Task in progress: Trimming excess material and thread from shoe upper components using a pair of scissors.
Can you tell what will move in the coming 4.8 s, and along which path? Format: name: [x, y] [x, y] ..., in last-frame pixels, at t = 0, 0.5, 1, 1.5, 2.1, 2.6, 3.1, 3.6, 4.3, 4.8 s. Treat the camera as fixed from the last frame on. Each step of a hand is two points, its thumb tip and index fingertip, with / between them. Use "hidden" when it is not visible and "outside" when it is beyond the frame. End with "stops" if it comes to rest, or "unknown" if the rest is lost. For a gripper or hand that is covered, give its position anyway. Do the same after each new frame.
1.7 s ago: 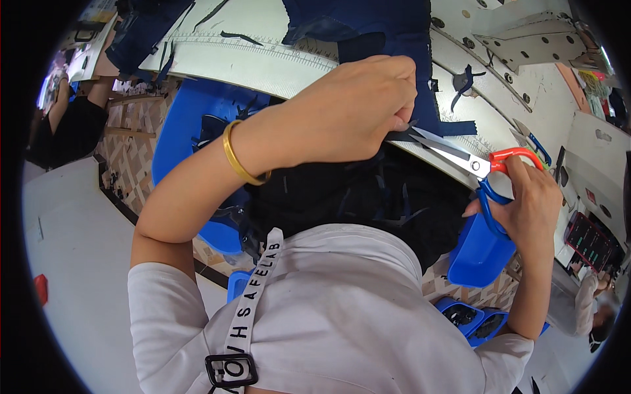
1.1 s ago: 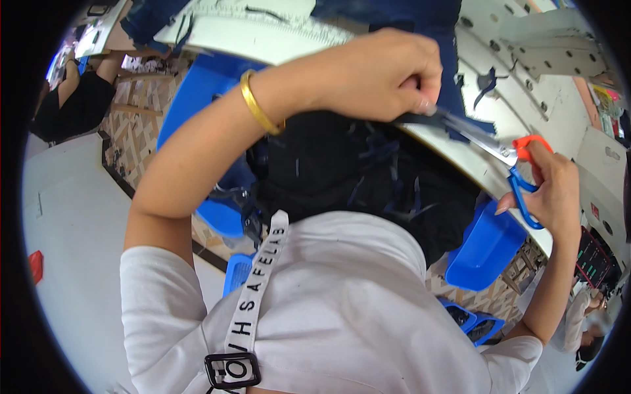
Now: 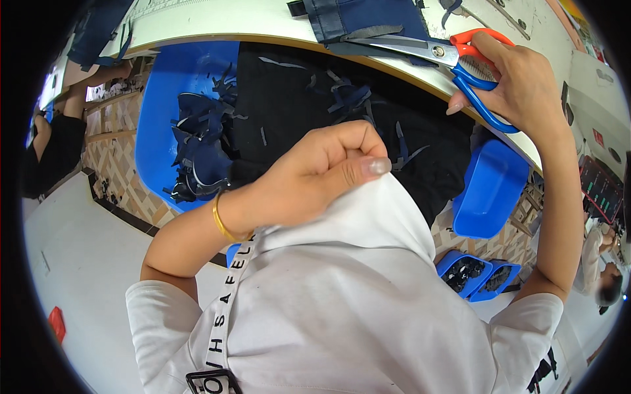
scissors with red and blue handles: [441, 52] [439, 66] [448, 63] [434, 69] [344, 46] [487, 23] [488, 82] [480, 95] [486, 103] [486, 111]
navy shoe upper: [365, 18] [365, 18] outside outside outside outside [243, 19] [261, 27] outside outside
left hand: [380, 169]/[375, 180] [302, 145]/[300, 144] [364, 44]/[348, 30] [379, 54]/[360, 41] [252, 27]/outside outside outside outside [289, 4]/outside [339, 19]/[331, 28]
right hand: [451, 107]/[481, 54] [450, 106]/[476, 62] [464, 100]/[488, 55] [453, 109]/[474, 54] [374, 61]/[387, 22] [363, 45]/[401, 38] [514, 151]/[483, 125] [497, 176]/[486, 139] [483, 188]/[512, 134] [505, 211]/[513, 141]

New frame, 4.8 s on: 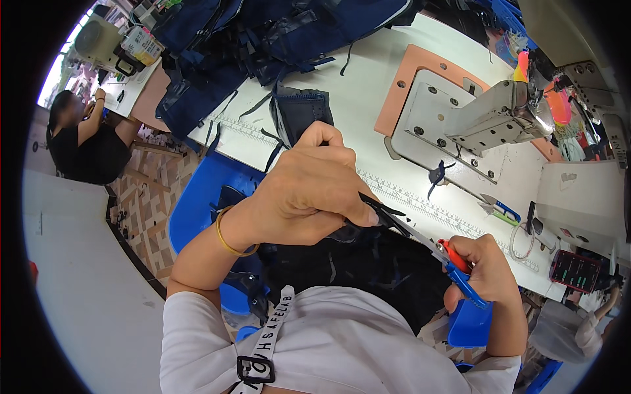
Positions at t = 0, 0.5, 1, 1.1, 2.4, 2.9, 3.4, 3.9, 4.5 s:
scissors with red and blue handles: [441, 252] [441, 248] [452, 256] [454, 257] [439, 217] [442, 214] [443, 223] [435, 232] [455, 235]
navy shoe upper: [311, 153] [312, 159] [300, 168] [303, 168] [330, 193] [335, 206] [335, 209] [346, 207] [361, 193]
left hand: [362, 216]/[358, 225] [363, 220]/[373, 208] [360, 229]/[355, 213] [359, 232]/[355, 214] [386, 210]/[379, 195] [394, 204]/[380, 196] [403, 197]/[390, 195] [397, 146]/[376, 145] [366, 166]/[374, 177]
right hand: [438, 308]/[466, 266] [435, 302]/[459, 261] [446, 309]/[465, 261] [449, 310]/[470, 266] [447, 239]/[473, 213] [449, 241]/[468, 209] [446, 259]/[469, 217] [433, 266]/[472, 242] [441, 263]/[482, 235]

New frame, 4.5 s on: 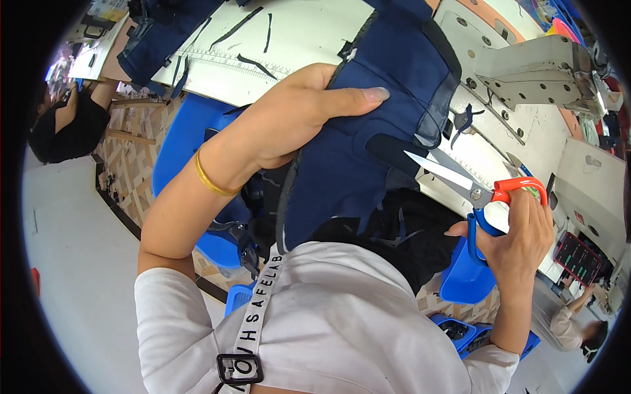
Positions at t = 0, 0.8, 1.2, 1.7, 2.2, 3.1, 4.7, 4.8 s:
scissors with red and blue handles: [477, 195] [468, 193] [470, 204] [534, 180] [499, 138] [463, 181] stops
navy shoe upper: [370, 133] [380, 146] [375, 204] [346, 176] [363, 106] [327, 90] [354, 100] [357, 100]
left hand: [381, 96]/[389, 112] [390, 113]/[370, 139] [420, 157]/[388, 167] [416, 146]/[356, 133] [354, 209]/[348, 214] [276, 106]/[305, 85] [325, 149]/[365, 131] [325, 151]/[365, 133]
right hand: [458, 226]/[509, 203] [448, 224]/[504, 202] [458, 214]/[504, 202] [487, 198]/[536, 156] [444, 166]/[453, 148] [433, 203]/[484, 192] [469, 189]/[487, 191] [471, 189]/[488, 192]

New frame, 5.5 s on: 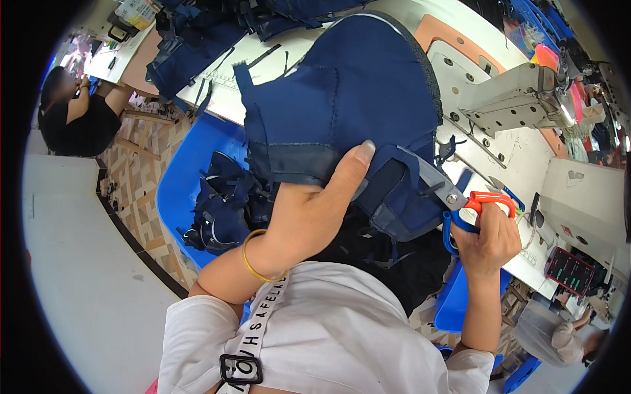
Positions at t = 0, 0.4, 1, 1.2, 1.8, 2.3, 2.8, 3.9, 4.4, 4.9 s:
scissors with red and blue handles: [454, 199] [462, 207] [460, 216] [460, 213] [457, 166] [481, 130] [458, 218] [461, 213] [450, 209] [462, 202]
navy shoe upper: [355, 123] [378, 129] [379, 149] [380, 142] [348, 109] [371, 149] [374, 158] [377, 171] [375, 173] [400, 170]
left hand: [367, 153]/[367, 169] [367, 142]/[368, 147] [372, 158]/[360, 172] [383, 153]/[373, 163] [367, 190]/[370, 155] [297, 221]/[353, 165] [341, 176]/[366, 141] [350, 183]/[367, 160] [354, 179]/[371, 146] [366, 171]/[358, 177]
right hand: [452, 207]/[480, 211] [447, 223]/[498, 214] [452, 228]/[493, 223] [443, 232]/[488, 223] [410, 192]/[425, 181] [399, 170]/[432, 159] [447, 244]/[488, 213] [453, 232]/[495, 214] [439, 235]/[481, 215] [445, 235]/[490, 208]

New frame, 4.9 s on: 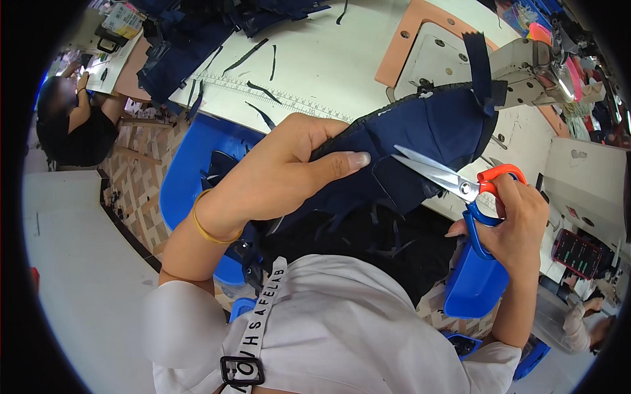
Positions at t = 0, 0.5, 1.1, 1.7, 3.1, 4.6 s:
scissors with red and blue handles: [466, 189] [477, 187] [443, 179] [487, 166] [514, 165] hidden
navy shoe upper: [399, 158] [400, 150] [391, 166] [374, 129] [372, 211] [417, 222]
left hand: [364, 161]/[356, 168] [371, 160]/[367, 157] [377, 156]/[380, 132] [349, 118]/[355, 98] [327, 125]/[321, 112] [387, 147]/[365, 141]
right hand: [450, 224]/[496, 194] [451, 222]/[494, 192] [413, 235]/[465, 187] [433, 193]/[463, 180] [489, 188]/[474, 182] [442, 255]/[454, 254]

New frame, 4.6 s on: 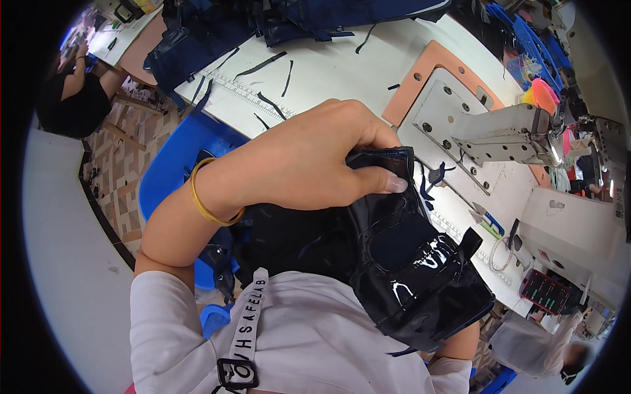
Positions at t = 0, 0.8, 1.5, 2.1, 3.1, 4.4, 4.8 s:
scissors with red and blue handles: hidden hidden hidden hidden [448, 239] [411, 195] [408, 184]
navy shoe upper: [409, 256] [412, 247] [408, 252] [417, 263] [395, 275] [323, 113] [324, 111]
left hand: [392, 189]/[373, 179] [395, 190]/[352, 187] [382, 202]/[342, 198] [394, 211]/[346, 206] [368, 237]/[355, 228] [326, 172]/[327, 165] [329, 168]/[327, 164]
right hand: [420, 283]/[429, 283] [412, 281]/[419, 281] [427, 303]/[433, 300] [454, 313]/[459, 308] [462, 248]/[474, 225] [411, 223]/[438, 193] [412, 208]/[434, 178]

